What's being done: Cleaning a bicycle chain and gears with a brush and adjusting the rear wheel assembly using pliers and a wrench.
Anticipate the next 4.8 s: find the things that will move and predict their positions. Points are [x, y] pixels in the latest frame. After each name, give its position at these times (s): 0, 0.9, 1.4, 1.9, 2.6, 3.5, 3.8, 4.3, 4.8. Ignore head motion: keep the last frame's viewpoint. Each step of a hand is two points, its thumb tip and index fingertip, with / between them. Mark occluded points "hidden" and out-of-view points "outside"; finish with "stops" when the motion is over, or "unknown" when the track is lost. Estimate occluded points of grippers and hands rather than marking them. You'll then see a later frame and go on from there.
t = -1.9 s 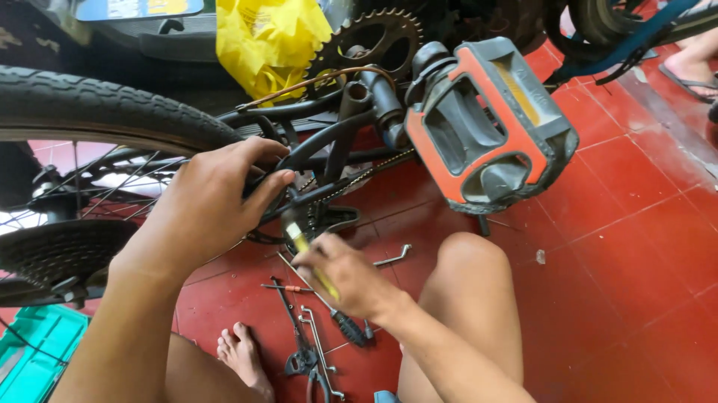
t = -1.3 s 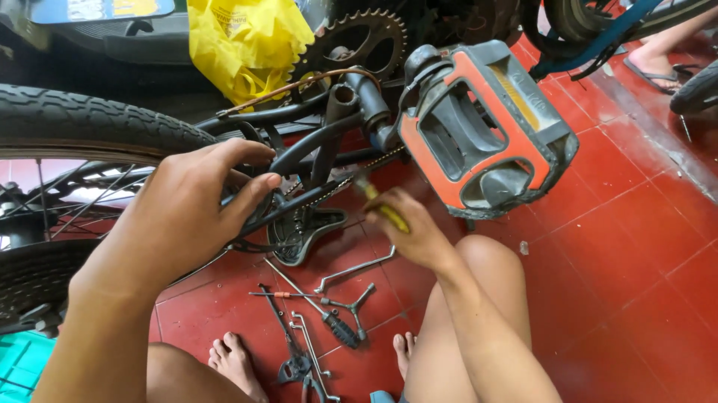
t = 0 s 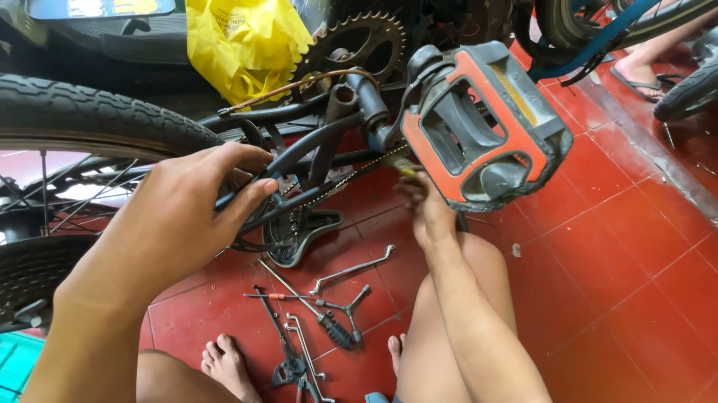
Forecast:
yellow-handled brush: [408, 171] [408, 168] [380, 193] [302, 250] [327, 192] [327, 193] [317, 203] [303, 224] [300, 228]
left hand: [271, 190]/[267, 162] [270, 201]/[267, 169] [273, 200]/[268, 170] [281, 192]/[273, 164] [287, 193]/[279, 165] [287, 195]/[280, 169] [290, 196]/[283, 170] stops
right hand: [419, 174]/[413, 171] [423, 169]/[417, 166] [374, 192]/[366, 186] [289, 254]/[280, 243] [308, 192]/[304, 186] [295, 198]/[294, 198] [295, 205]/[290, 201] [281, 222]/[282, 217] [266, 236]/[271, 241]

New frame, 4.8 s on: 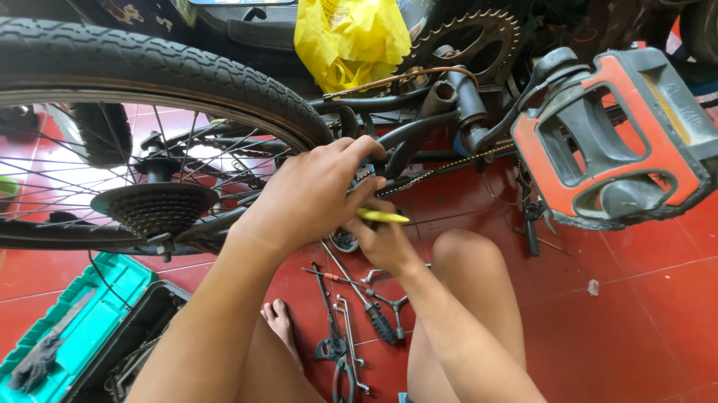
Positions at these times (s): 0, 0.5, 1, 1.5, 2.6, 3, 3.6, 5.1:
yellow-handled brush: [374, 215] [369, 218] [369, 224] [346, 294] [346, 332] [365, 310] stops
pliers with red and grey handles: [343, 375] [343, 375] [343, 375] [343, 375] [343, 375] [343, 375] [331, 355] [112, 393]
left hand: [381, 185]/[376, 158] [377, 184]/[374, 157] [377, 201]/[368, 182] [305, 290]/[304, 287] outside/[330, 390] [330, 373]/[319, 373] [346, 342]/[337, 354] [179, 252]/[170, 245]
right hand: [343, 216]/[346, 222] [343, 214]/[350, 216] [348, 228]/[345, 204] [333, 299]/[338, 301] [340, 339]/[343, 331] [336, 344]/[339, 325] [344, 358]/[351, 356] [196, 310]/[188, 304]

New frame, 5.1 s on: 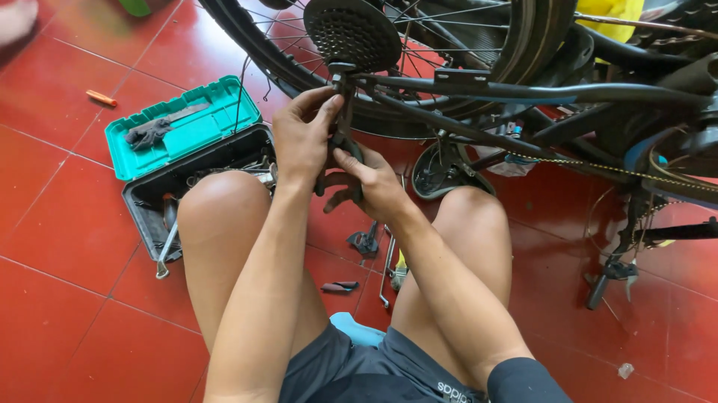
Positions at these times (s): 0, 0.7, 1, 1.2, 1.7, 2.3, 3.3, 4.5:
pliers with red and grey handles: [341, 143] [319, 115] [294, 74] [280, 25] [295, 27] [308, 42] [314, 26] [333, 66]
right hand: [334, 151]/[323, 144] [363, 143]/[329, 144] [363, 141]/[327, 143] [362, 137]/[331, 140] [338, 138]/[334, 135] [364, 140]/[330, 130] [342, 135]/[335, 131] [351, 147]/[350, 138]

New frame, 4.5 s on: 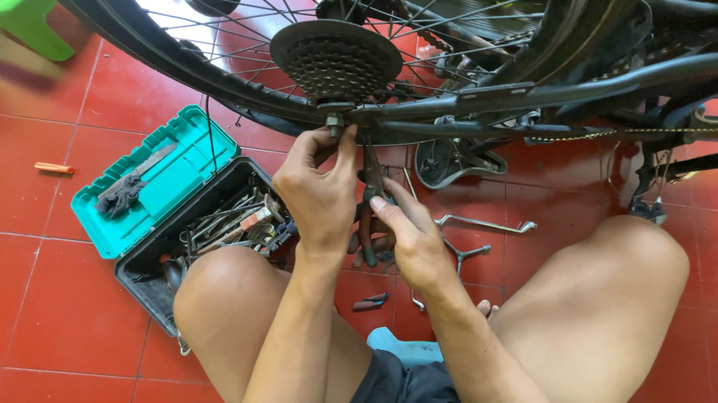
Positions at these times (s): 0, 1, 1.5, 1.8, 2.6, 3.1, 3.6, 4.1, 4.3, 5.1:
pliers with red and grey handles: [372, 195] [357, 189] [358, 188] [357, 186] [356, 188] [351, 190] [352, 189] [347, 189] [349, 190] [353, 190]
left hand: [349, 127]/[343, 138] [336, 129]/[333, 120] [338, 128]/[333, 121] [335, 130]/[331, 123] [338, 133]/[333, 123] [344, 131]/[333, 120] [341, 135]/[330, 121] [336, 135]/[326, 122] [343, 133]/[332, 122] [344, 128]/[330, 123]
right hand: [368, 201]/[360, 181] [364, 192]/[339, 170] [365, 196]/[345, 170] [367, 189]/[344, 167] [356, 192]/[338, 156] [337, 221]/[333, 167] [336, 216]/[345, 202] [336, 214]/[347, 215] stops

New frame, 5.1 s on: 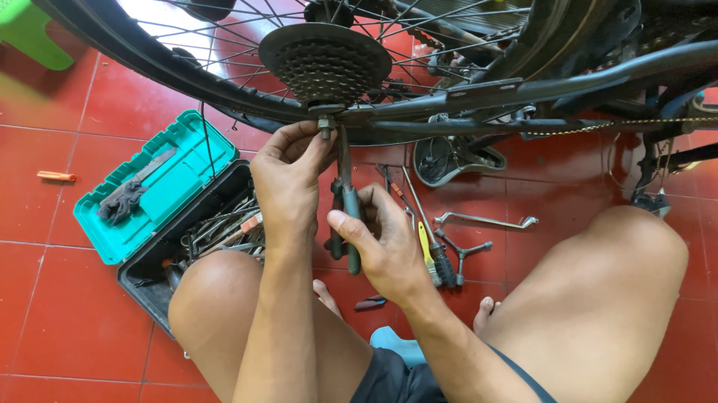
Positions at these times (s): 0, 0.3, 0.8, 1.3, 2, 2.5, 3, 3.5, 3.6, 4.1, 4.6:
pliers with red and grey handles: [346, 190] [350, 187] [344, 188] [345, 189] [362, 191] [382, 199] [407, 187] [396, 192] [397, 191] [405, 183] [415, 182]
left hand: [335, 129]/[321, 124] [334, 129]/[320, 124] [311, 123]/[300, 114] [315, 132]/[305, 115] [333, 141]/[310, 125] [343, 128]/[305, 125] [339, 128]/[334, 133] [336, 129]/[343, 142] [334, 128]/[344, 142] [337, 121]/[348, 134] [341, 128]/[344, 129]
right hand: [334, 213]/[343, 214] [359, 198]/[338, 187] [354, 177]/[319, 187] [347, 176]/[334, 194] [342, 190]/[350, 164] [371, 209]/[371, 189] [391, 193]/[392, 165] [387, 198]/[382, 183] [388, 197]/[382, 179] [399, 194]/[392, 174] [409, 194]/[403, 173]

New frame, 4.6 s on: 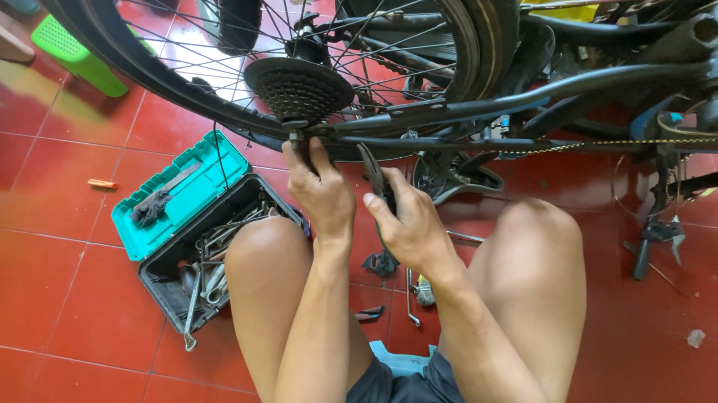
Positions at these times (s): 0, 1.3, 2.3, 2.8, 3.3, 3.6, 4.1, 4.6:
left hand: [310, 139]/[316, 141] [303, 137]/[322, 148] [305, 141]/[309, 146] [311, 140]/[325, 153] [288, 138]/[242, 94] [310, 113]/[261, 94] [288, 142]/[260, 116] [308, 128]/[273, 84]

